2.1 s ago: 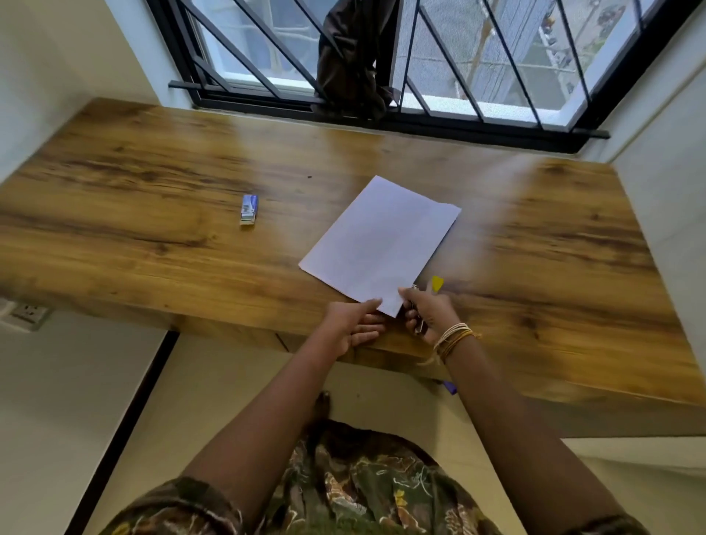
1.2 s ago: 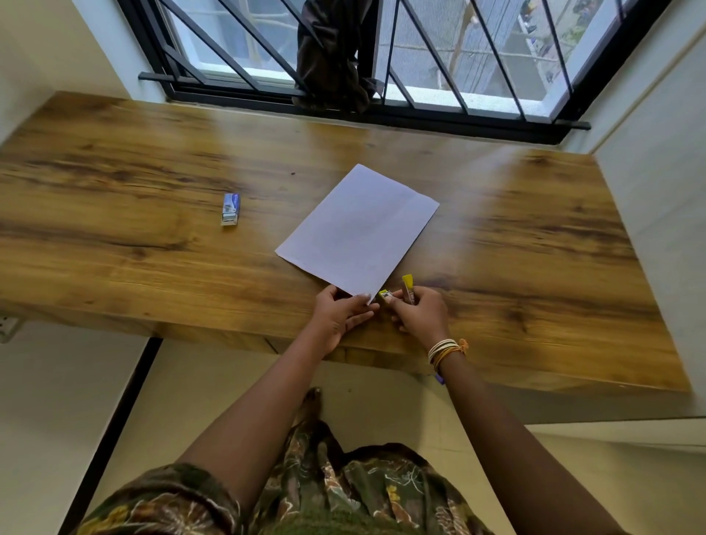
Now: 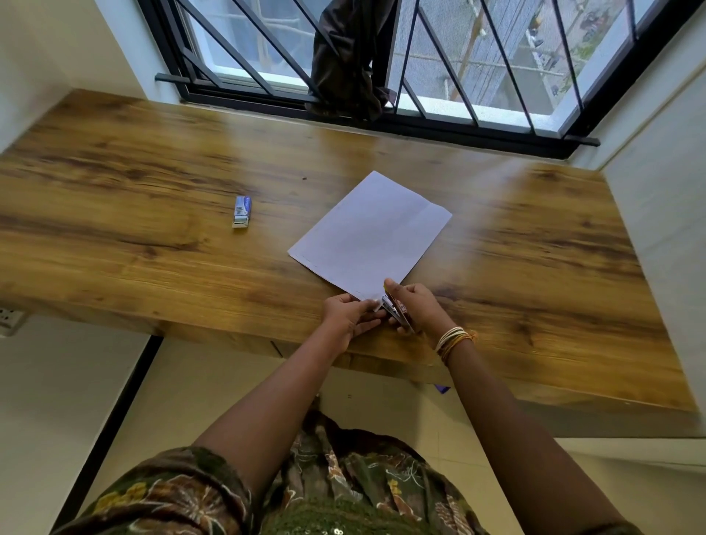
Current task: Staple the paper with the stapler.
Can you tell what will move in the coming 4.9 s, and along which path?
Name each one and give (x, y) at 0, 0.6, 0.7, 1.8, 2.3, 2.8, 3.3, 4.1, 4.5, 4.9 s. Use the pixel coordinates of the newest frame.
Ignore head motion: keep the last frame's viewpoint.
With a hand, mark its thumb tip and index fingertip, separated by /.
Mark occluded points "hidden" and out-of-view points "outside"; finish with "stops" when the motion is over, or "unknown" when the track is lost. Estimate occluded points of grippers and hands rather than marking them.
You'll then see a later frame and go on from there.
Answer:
yellow and silver stapler: (396, 310) (403, 309) (404, 309) (403, 309) (410, 300) (410, 303) (421, 298) (455, 282) (476, 288) (476, 288)
left hand: (378, 303)/(370, 303) (382, 303)/(376, 306) (381, 299)/(374, 304) (371, 298)/(369, 301) (372, 299)/(370, 300) (373, 300)/(370, 299) (371, 300)/(368, 299) (370, 297)/(369, 300) (364, 292)/(365, 305) (370, 274)/(366, 265)
right hand: (384, 280)/(389, 298) (380, 284)/(384, 304) (382, 283)/(383, 303) (382, 283)/(383, 303) (389, 275)/(389, 294) (386, 281)/(389, 299) (402, 272)/(404, 291) (437, 282)/(452, 260) (399, 282)/(389, 280) (387, 278)/(386, 277)

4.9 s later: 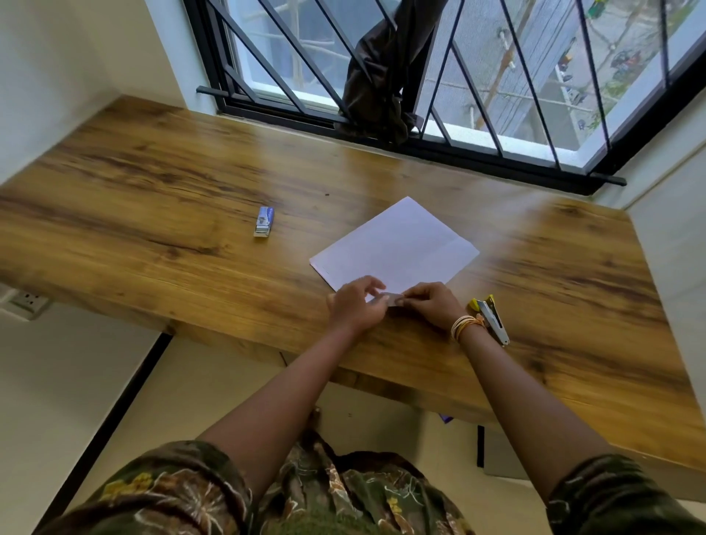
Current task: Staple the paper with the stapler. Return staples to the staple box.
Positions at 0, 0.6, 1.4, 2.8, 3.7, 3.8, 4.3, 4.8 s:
white paper sheets: (395, 254) (395, 254) (395, 254) (380, 260) (385, 257) stops
yellow and silver stapler: (490, 319) (490, 319) (490, 319) (463, 308) (313, 219) (301, 206) (291, 188) (288, 185)
left hand: (384, 295)/(381, 285) (366, 286)/(367, 287) (374, 308)/(373, 303) (351, 316)/(359, 304) (242, 247)/(246, 240) (233, 240)/(236, 234) (241, 212)/(242, 206) (241, 208)/(243, 209)
right hand: (400, 300)/(399, 299) (399, 288)/(398, 296) (402, 305)/(400, 302) (462, 316)/(474, 302) (311, 226)/(318, 220) (302, 215)/(310, 209) (293, 198)/(306, 190) (268, 226)/(265, 203)

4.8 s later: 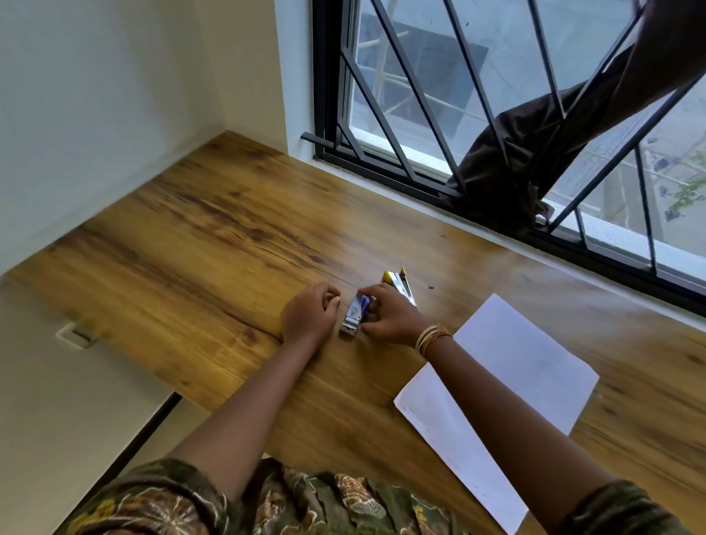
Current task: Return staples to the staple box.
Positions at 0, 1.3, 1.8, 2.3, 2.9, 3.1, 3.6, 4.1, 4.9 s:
yellow and silver stapler: (402, 287) (402, 287) (402, 287) (402, 287) (402, 287) (402, 287) (402, 287) (393, 284) (465, 277)
small blue staple box: (355, 312) (358, 293) (358, 295) (357, 293) (357, 291) (357, 291) (359, 292) (360, 296) (408, 270)
left hand: (335, 294)/(335, 293) (358, 289)/(355, 297) (358, 290)/(355, 297) (357, 290)/(355, 296) (358, 289)/(355, 295) (357, 290)/(354, 295) (359, 292)/(356, 297) (359, 292)/(356, 298) (406, 264)/(401, 274)
right hand: (361, 323)/(361, 289) (367, 321)/(368, 306) (369, 321)/(366, 313) (370, 311)/(367, 302) (367, 311)/(364, 306) (365, 310)/(363, 306) (364, 304)/(367, 280) (380, 296)/(394, 274) (457, 289)/(469, 291)

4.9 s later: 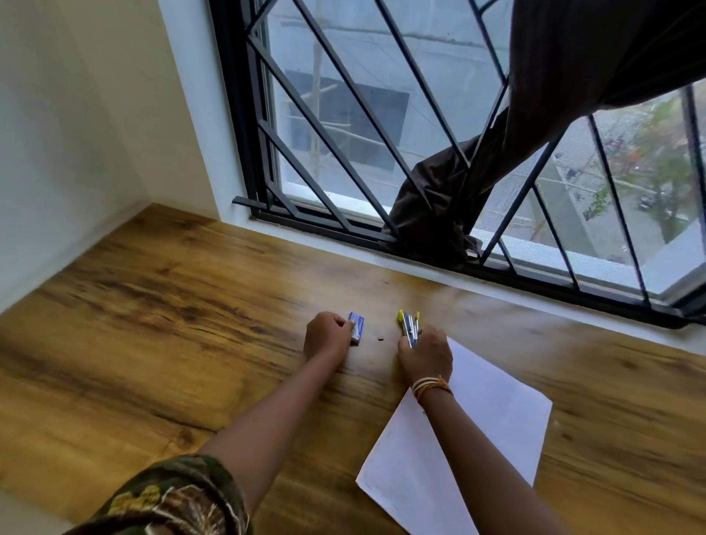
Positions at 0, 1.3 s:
yellow and silver stapler: (409, 329) (420, 356)
small blue staple box: (355, 327) (367, 349)
left hand: (352, 320)/(350, 331) (380, 417)/(381, 391)
right hand: (406, 338)/(418, 337) (484, 429)/(503, 398)

